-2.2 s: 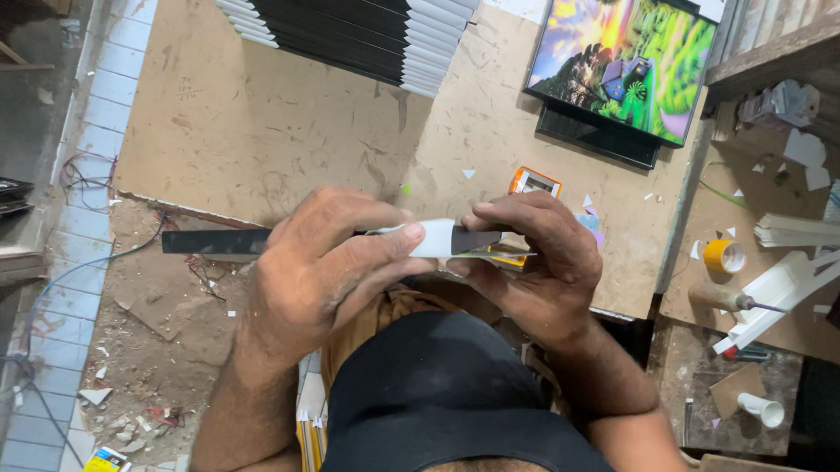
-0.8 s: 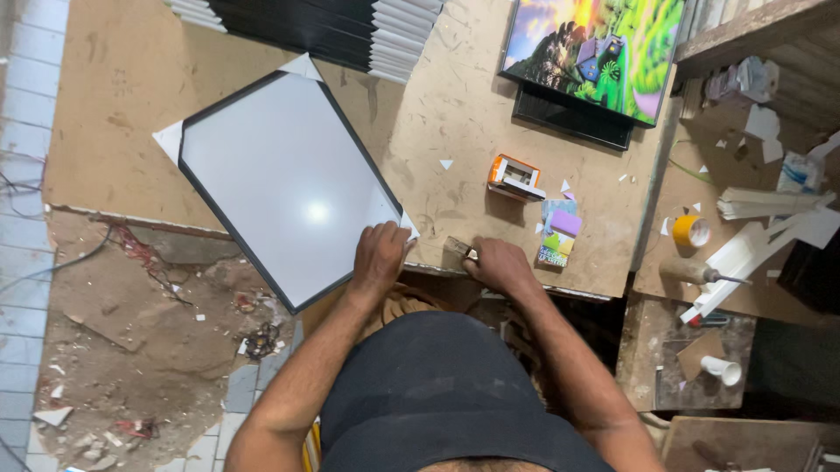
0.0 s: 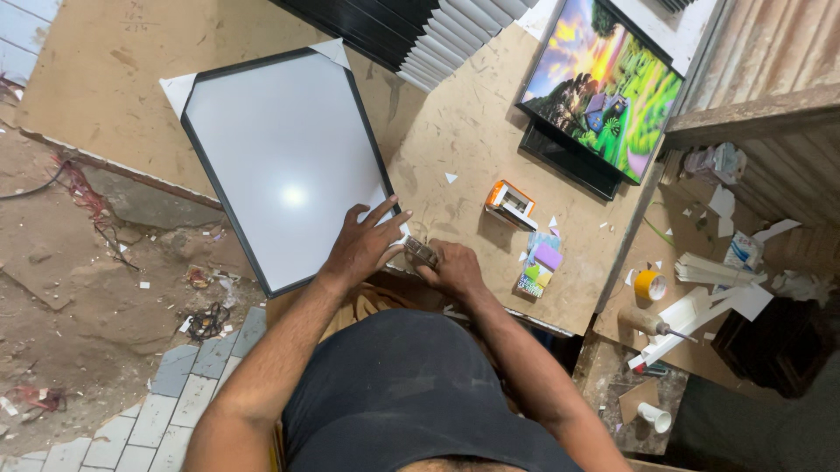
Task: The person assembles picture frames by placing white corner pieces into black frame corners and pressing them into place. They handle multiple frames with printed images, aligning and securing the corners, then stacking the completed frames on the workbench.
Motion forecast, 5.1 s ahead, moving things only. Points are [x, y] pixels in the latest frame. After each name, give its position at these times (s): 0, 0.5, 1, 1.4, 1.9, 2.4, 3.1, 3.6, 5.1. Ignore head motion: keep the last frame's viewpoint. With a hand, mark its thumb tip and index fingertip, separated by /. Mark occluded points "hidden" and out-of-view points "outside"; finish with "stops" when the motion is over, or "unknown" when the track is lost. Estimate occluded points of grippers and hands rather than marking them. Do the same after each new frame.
black frame with peacock picture: [289, 168] [295, 162] [290, 220] [359, 282] [376, 245] [369, 255] [399, 293] [342, 193] [316, 174]
metal staple gun with yellow handle: [421, 253] [477, 267] [492, 269] [492, 269] [492, 269] [492, 269] [492, 269] [485, 268] [445, 257]
white card corner piece: [402, 236] [404, 237] [465, 233] [523, 273] hidden hidden hidden [467, 137] [415, 104]
white card corner piece: hidden hidden [547, 277] [543, 276] [624, 295] [556, 306] [524, 374] [475, 248] [436, 227]
left hand: [415, 246]/[410, 232] [293, 277]/[302, 269] [242, 354]/[257, 327] [313, 322]/[320, 265] [534, 319]/[555, 247] [516, 308]/[528, 301] [509, 405]/[552, 351] [467, 279]/[472, 251] [443, 242]/[444, 228]
right hand: [409, 259]/[424, 249] [473, 277]/[498, 268] [548, 290]/[549, 279] [545, 283]/[543, 283] [633, 305]/[645, 299] [550, 307]/[580, 295] [505, 337]/[517, 358] [476, 279]/[495, 256] [437, 263]/[447, 254]

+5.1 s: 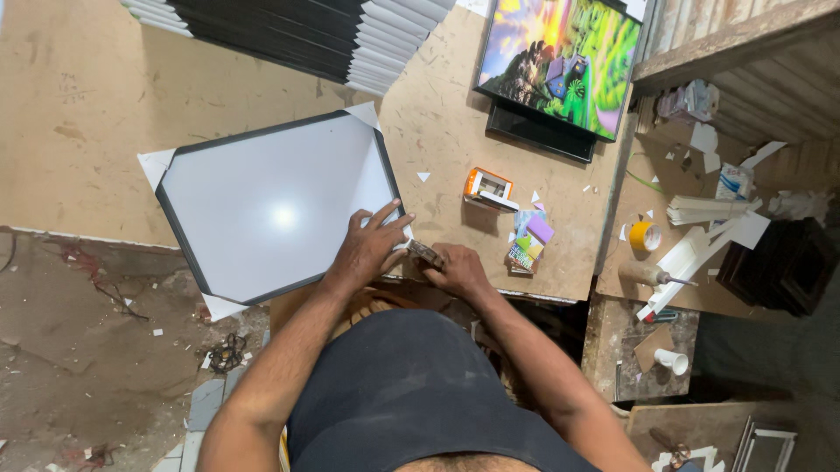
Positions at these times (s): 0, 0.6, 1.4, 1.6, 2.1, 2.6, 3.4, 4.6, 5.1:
black frame with peacock picture: [278, 210] [257, 187] outside outside outside outside outside stops
black frame with green landscape picture: [559, 63] [559, 63] [559, 63] [559, 63] [559, 63] [559, 63] [559, 63] [607, 85] [607, 175]
metal staple gun with yellow handle: [428, 256] [457, 232] [472, 251] stops
white card corner piece: [364, 114] [351, 97] hidden hidden outside outside outside stops
white card corner piece: [406, 237] [408, 207] outside outside hidden hidden hidden hidden hidden
left hand: [415, 250]/[413, 237] [291, 250]/[293, 227] unknown
right hand: [419, 267]/[427, 256] [424, 227]/[449, 199] outside unknown

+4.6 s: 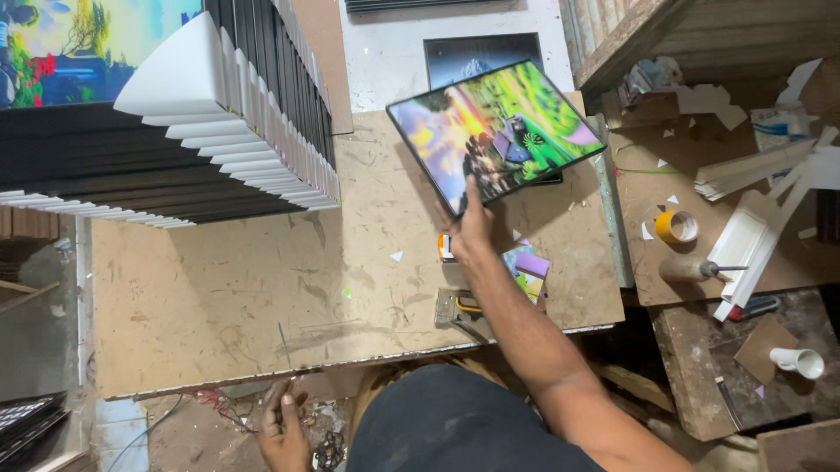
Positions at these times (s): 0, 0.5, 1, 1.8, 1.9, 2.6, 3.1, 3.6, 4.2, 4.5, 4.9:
black frame with green landscape picture: [496, 135] [525, 216] outside outside [172, 467] [226, 445] [257, 416] [268, 431] [184, 451] [218, 374] [208, 359]
metal staple gun with yellow handle: [459, 308] [459, 308] [459, 308] [459, 308] [459, 308] [459, 308] [459, 308] [459, 308] [459, 308] [469, 314] [431, 329]
white card corner piece: hidden hidden hidden [520, 300] [520, 300] [370, 339] [360, 339] [352, 358] [333, 358] [352, 337] [340, 325]
left hand: [286, 386]/[282, 371] [306, 351]/[305, 330] [192, 406]/[175, 396] [333, 391]/[342, 358] [349, 388]/[355, 353] [358, 374]/[341, 332] [336, 355]/[337, 344] [339, 381]/[336, 369] [320, 373]/[325, 350] [361, 344]/[358, 337] [359, 332]/[350, 322]
right hand: [471, 171]/[458, 173] [564, 323]/[557, 318] [418, 377]/[426, 355] [515, 303]/[519, 301] [516, 305]/[522, 304] [386, 350]/[392, 339] [366, 348]/[369, 336] [365, 360]/[363, 348] [381, 320]/[392, 321] [435, 338]/[450, 309] [414, 342]/[425, 327]

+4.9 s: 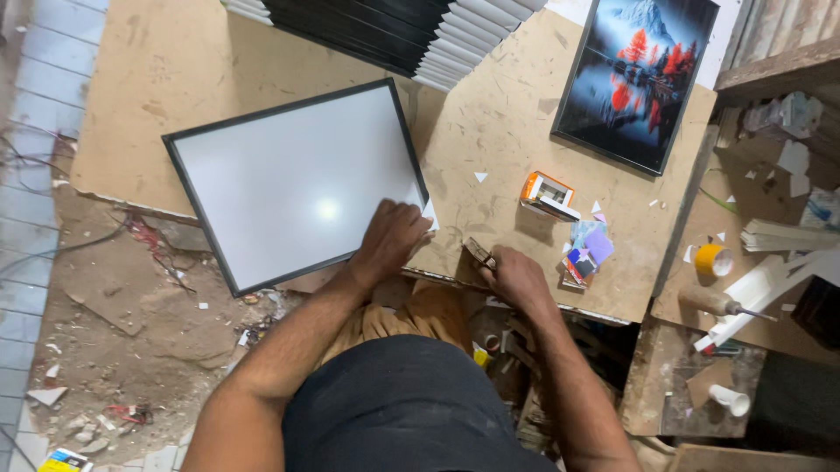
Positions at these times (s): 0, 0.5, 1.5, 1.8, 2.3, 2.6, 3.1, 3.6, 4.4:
black frame with green landscape picture: [302, 186] [291, 185] [273, 183] [281, 182] [268, 184] [264, 185] [220, 233] [135, 283] [105, 281]
metal staple gun with yellow handle: [479, 257] [441, 233] [375, 253] [396, 259] [342, 285] stops
white card corner piece: [429, 214] [424, 216] [387, 222] [393, 223] [374, 229] [372, 231] [315, 145] [246, 285] hidden
white card corner piece: [597, 246] [597, 246] [597, 246] [597, 246] [588, 246] [582, 251] [618, 233] [668, 181] [433, 221]
left hand: [447, 230]/[445, 216] [434, 229]/[430, 215] [408, 240]/[401, 219] [294, 263]/[283, 242] [217, 257]/[219, 256] [216, 259]/[220, 258] [204, 335]/[184, 324] [196, 298]/[122, 246] [173, 328]/outside
right hand: [476, 264]/[490, 254] [445, 248]/[457, 240] [406, 239]/[425, 234] [441, 256]/[468, 233] [527, 273]/[548, 250] [535, 273]/[537, 262] [593, 240]/[605, 264] [590, 243]/[629, 241] [254, 248]/[275, 231]

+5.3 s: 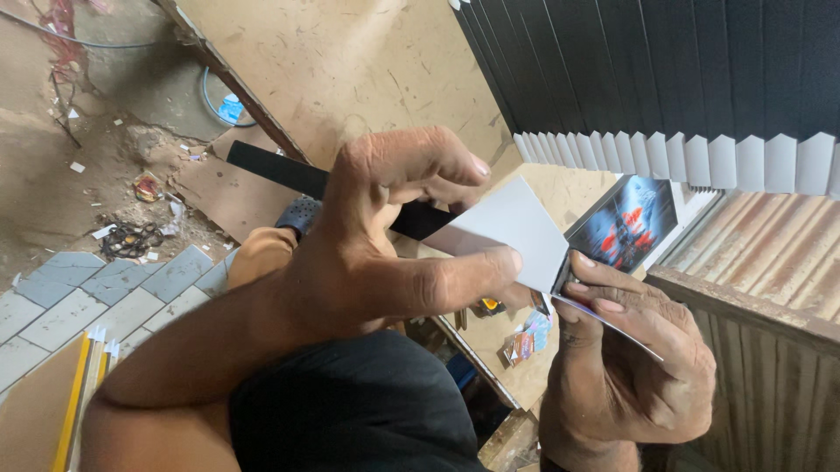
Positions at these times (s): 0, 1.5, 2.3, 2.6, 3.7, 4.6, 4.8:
black frame with green landscape picture: [400, 214] [377, 240] [419, 165] [425, 152] [412, 156] [374, 206] [421, 279]
metal staple gun with yellow handle: [488, 307] [488, 307] [484, 288] [463, 291] [445, 287] [480, 309] [480, 309]
white card corner piece: hidden hidden [519, 90] [522, 81] [515, 83] [470, 148] hidden
white card corner piece: [525, 243] [517, 316] [526, 278] [536, 260] [519, 274] [544, 310] [618, 389]
left hand: [506, 292]/[515, 284] [488, 334]/[506, 264] [482, 278]/[487, 280] [501, 271]/[499, 261] [482, 275]/[495, 256] [272, 293]/[300, 267] [352, 331]/[380, 300]
right hand: [574, 291]/[614, 296] [527, 213]/[516, 264] [473, 296]/[505, 268] [471, 294]/[483, 290] [448, 297]/[466, 288] [524, 348]/[536, 345] [542, 351]/[544, 348]

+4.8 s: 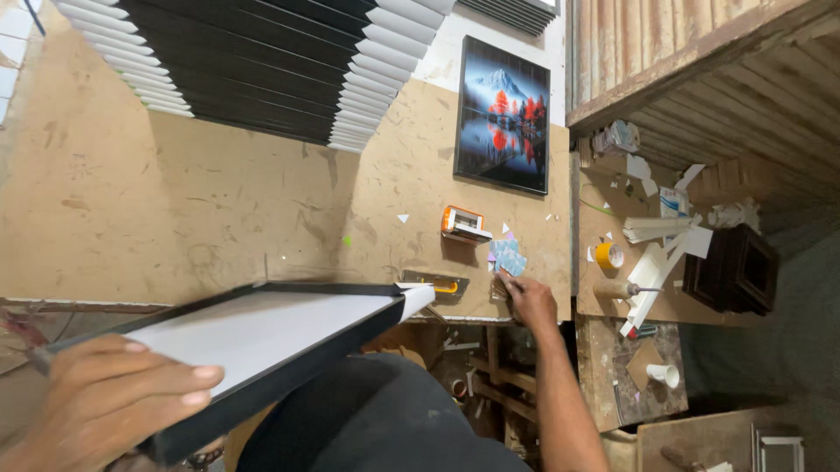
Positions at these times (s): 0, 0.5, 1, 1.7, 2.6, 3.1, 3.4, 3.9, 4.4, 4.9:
black frame with green landscape picture: [236, 344] [192, 304] [163, 308] [166, 327] [215, 266] [216, 255] [216, 259] [211, 263] [215, 264] [208, 305]
metal staple gun with yellow handle: [436, 286] [436, 286] [436, 286] hidden [426, 292] [395, 288] [373, 292] [374, 291] [439, 289] [441, 288]
white card corner piece: hidden hidden hidden hidden [83, 219] [84, 228] [84, 229] [75, 234] [93, 236] [22, 309]
white card corner piece: [416, 299] [413, 287] hidden hidden [302, 165] [293, 163] [291, 163] [288, 166] [302, 165] [286, 202]
white card corner piece: [507, 281] [533, 226] [334, 283] [333, 332] [354, 275] [349, 269] [347, 270] [343, 274] [355, 276] [397, 229]
left hand: [191, 430]/[204, 389] [331, 295]/[302, 247] [315, 307]/[254, 264] [327, 371]/[302, 339] [367, 289]/[358, 274] [365, 276]/[360, 261] [362, 274]/[358, 264] [359, 282]/[356, 266] [164, 359]/[170, 352] [157, 435]/[175, 396]
right hand: [500, 277]/[503, 273] [540, 264]/[546, 242] [384, 284]/[395, 263] [363, 321]/[358, 302] [406, 309]/[420, 273] [387, 298]/[398, 286] [372, 303]/[383, 291] [363, 299]/[374, 287] [447, 293]/[464, 277] [495, 279]/[495, 267]

